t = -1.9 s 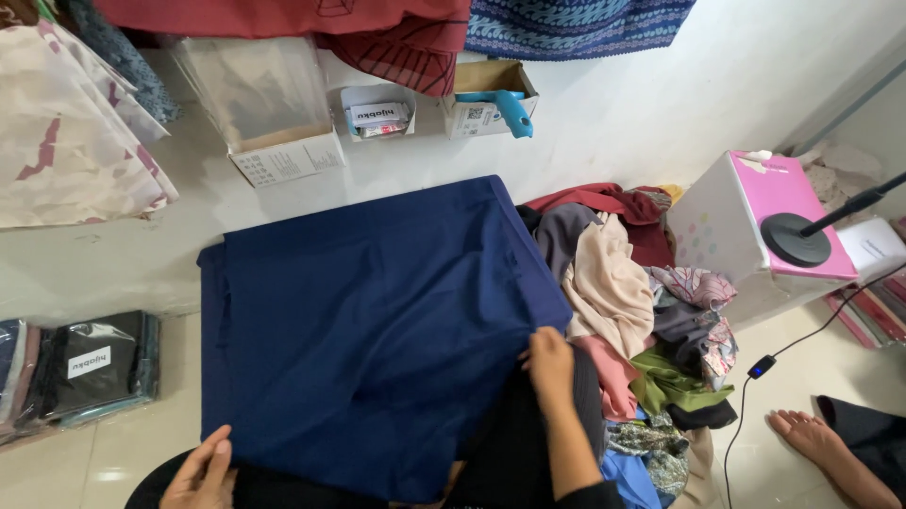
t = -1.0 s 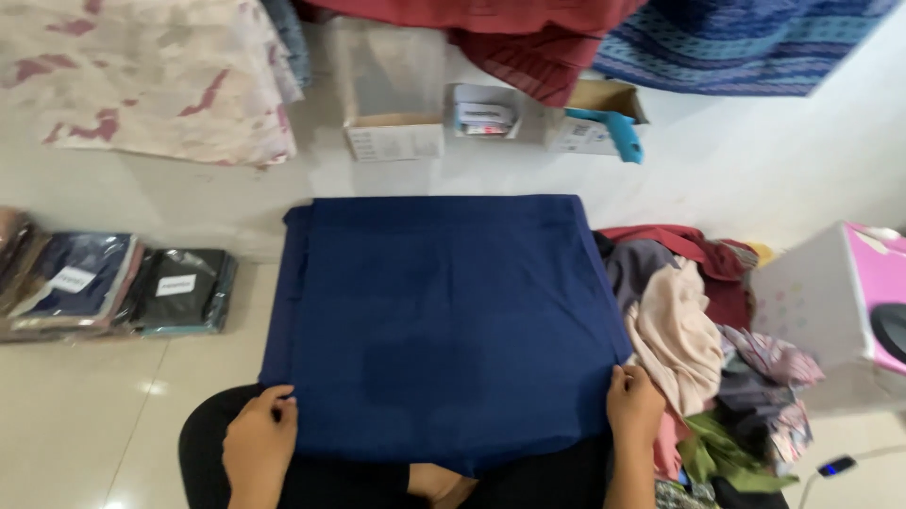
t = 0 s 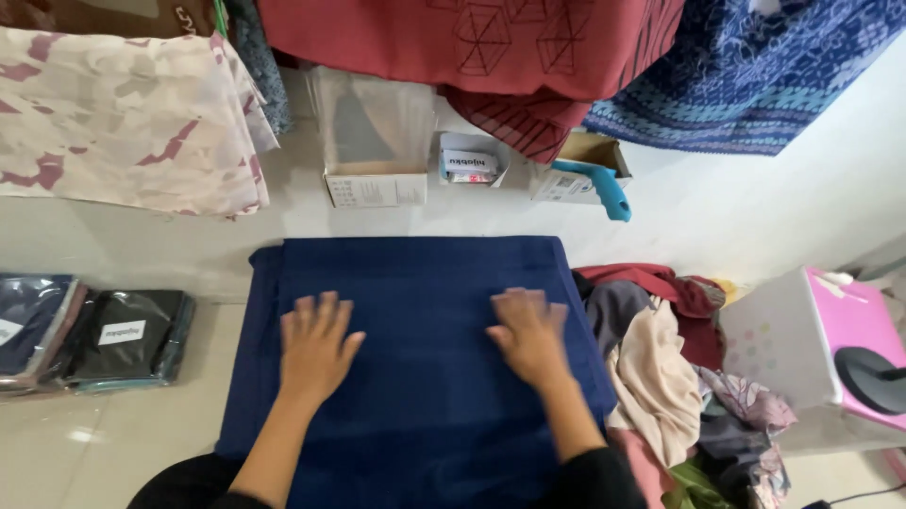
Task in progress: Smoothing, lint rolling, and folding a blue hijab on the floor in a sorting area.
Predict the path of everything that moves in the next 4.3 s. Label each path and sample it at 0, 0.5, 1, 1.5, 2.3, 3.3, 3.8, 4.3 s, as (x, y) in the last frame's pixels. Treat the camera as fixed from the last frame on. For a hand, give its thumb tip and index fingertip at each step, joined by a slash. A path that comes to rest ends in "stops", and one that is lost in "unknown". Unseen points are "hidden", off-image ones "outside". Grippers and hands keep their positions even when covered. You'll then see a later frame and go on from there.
navy blue hijab: (422, 361) (427, 351) (428, 351) (428, 351) (428, 351) (448, 339) stops
blue lint roller: (597, 177) (597, 177) (597, 177) (597, 177) (610, 166) (273, 347) (381, 359) (316, 268)
left hand: (358, 336)/(346, 304) (303, 304)/(280, 278) (317, 312)/(284, 282) (314, 307)/(284, 280) (257, 333)/(237, 306) (262, 454)/(267, 468) (267, 456)/(264, 475) (270, 465)/(268, 480)
right hand: (490, 328)/(494, 298) (523, 299)/(541, 275) (535, 304)/(550, 277) (547, 304)/(551, 281) (643, 190)/(647, 180) (306, 374)/(298, 346) (411, 391)/(408, 362) (333, 294)/(333, 272)

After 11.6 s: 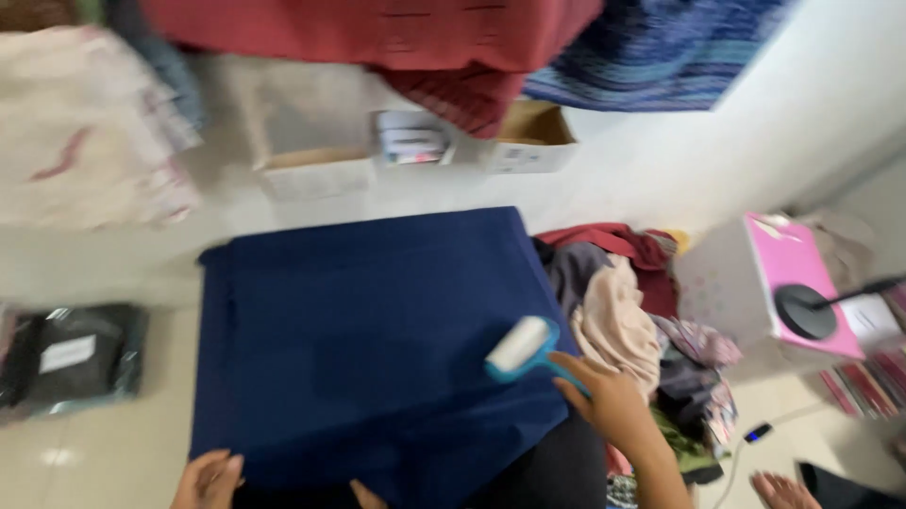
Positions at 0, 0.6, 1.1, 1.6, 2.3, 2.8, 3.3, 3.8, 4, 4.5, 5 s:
navy blue hijab: (382, 346) (403, 345) (395, 350) stops
blue lint roller: (528, 353) (348, 372) (528, 321) (355, 383) (465, 324) (402, 295) (549, 272) (394, 317) (358, 267) (434, 383) (393, 245)
left hand: (237, 468)/(224, 460) (239, 455)/(234, 451) (253, 421)/(240, 417) (282, 363)/(273, 335) (296, 345)/(280, 319) (296, 323)/(285, 299) (296, 320)/(287, 297) (293, 321)/(283, 297) (294, 321)/(286, 298) (297, 321)/(284, 294) (300, 322)/(292, 298)
right hand: (558, 386)/(551, 355) (397, 355)/(364, 349) (570, 323)/(546, 306) (396, 369)/(375, 370) (502, 313)/(486, 312) (436, 292)/(412, 283) (579, 257)/(560, 255) (432, 333)/(408, 320) (381, 287)/(370, 270) (455, 429)/(449, 391) (400, 269)/(402, 252)

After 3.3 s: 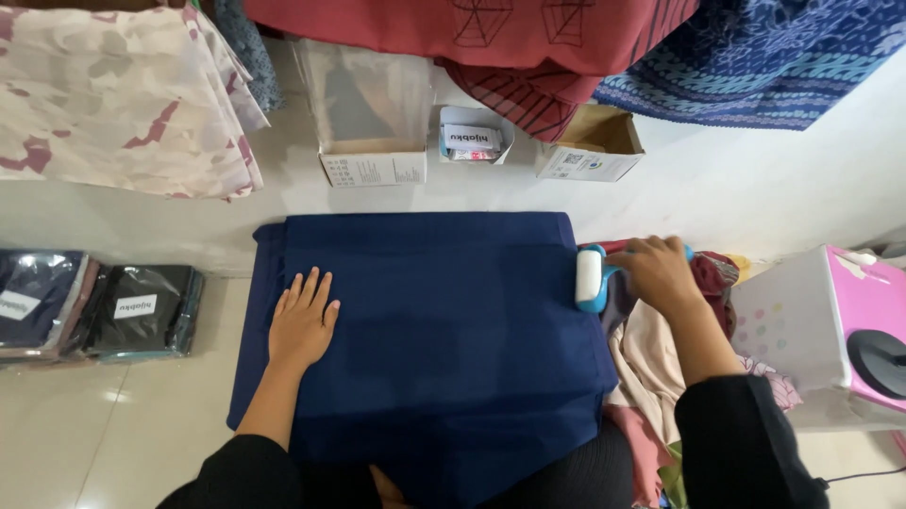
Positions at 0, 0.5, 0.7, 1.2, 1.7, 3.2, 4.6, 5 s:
blue lint roller: (596, 277) (432, 309) (399, 254) (467, 380) (435, 235) (429, 219) (456, 313) (451, 273)
right hand: (631, 265)/(609, 261) (470, 330)/(446, 313) (421, 277)/(410, 258) (484, 429)/(482, 390) (440, 260)/(444, 242) (428, 247)/(436, 227) (467, 356)/(469, 323) (467, 304)/(465, 281)

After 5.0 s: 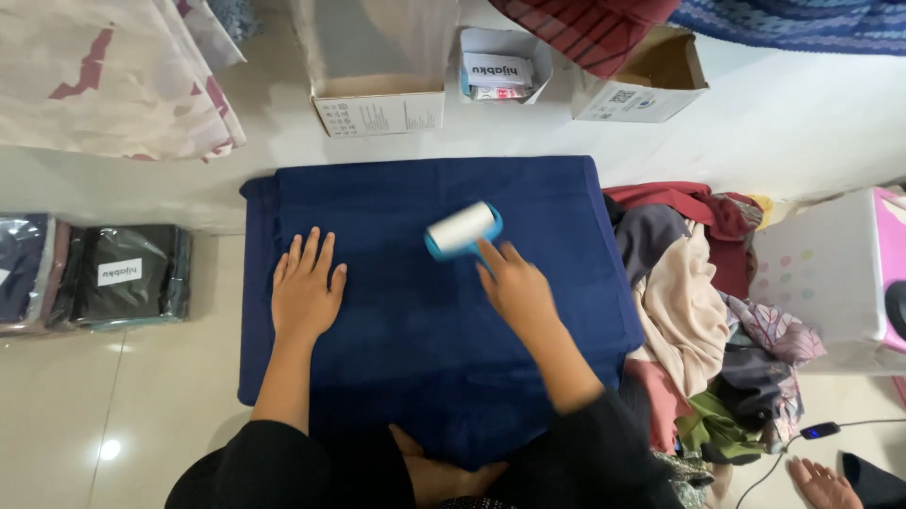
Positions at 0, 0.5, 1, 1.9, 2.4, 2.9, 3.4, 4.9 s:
blue lint roller: (466, 235) (512, 347) (452, 295) (497, 345) (423, 259) (571, 337) (524, 178) (567, 193)
left hand: (342, 268)/(330, 237) (360, 297)/(359, 268) (363, 312)/(350, 279) (359, 313)/(343, 278) (356, 314)/(343, 281) (356, 315)/(343, 282) (353, 316)/(337, 280) (359, 326)/(344, 291)
right hand: (483, 268)/(481, 244) (550, 374)/(533, 355) (481, 326)/(466, 303) (528, 380)/(517, 346) (447, 285)/(435, 267) (593, 376)/(588, 345) (535, 203)/(537, 177) (587, 201)/(583, 190)

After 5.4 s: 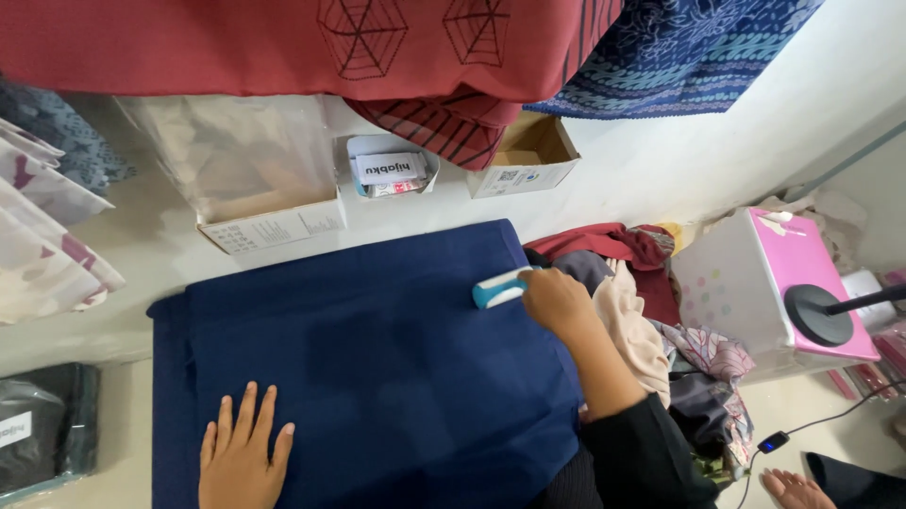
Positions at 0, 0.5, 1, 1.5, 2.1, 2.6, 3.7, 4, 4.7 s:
navy blue hijab: (368, 382) (368, 382) (368, 382) (368, 382) (368, 382) (368, 382) (389, 403) (394, 407) (386, 406)
blue lint roller: (504, 288) (492, 264) (481, 235) (516, 284) (561, 355) (515, 398) (586, 197) (626, 260) (626, 260)
right hand: (531, 293)/(523, 279) (519, 276)/(512, 260) (504, 246)/(498, 226) (537, 297)/(534, 280) (578, 381)/(574, 348) (539, 409)/(529, 373) (558, 165)/(558, 144) (605, 197)/(592, 196) (558, 430)/(568, 413)

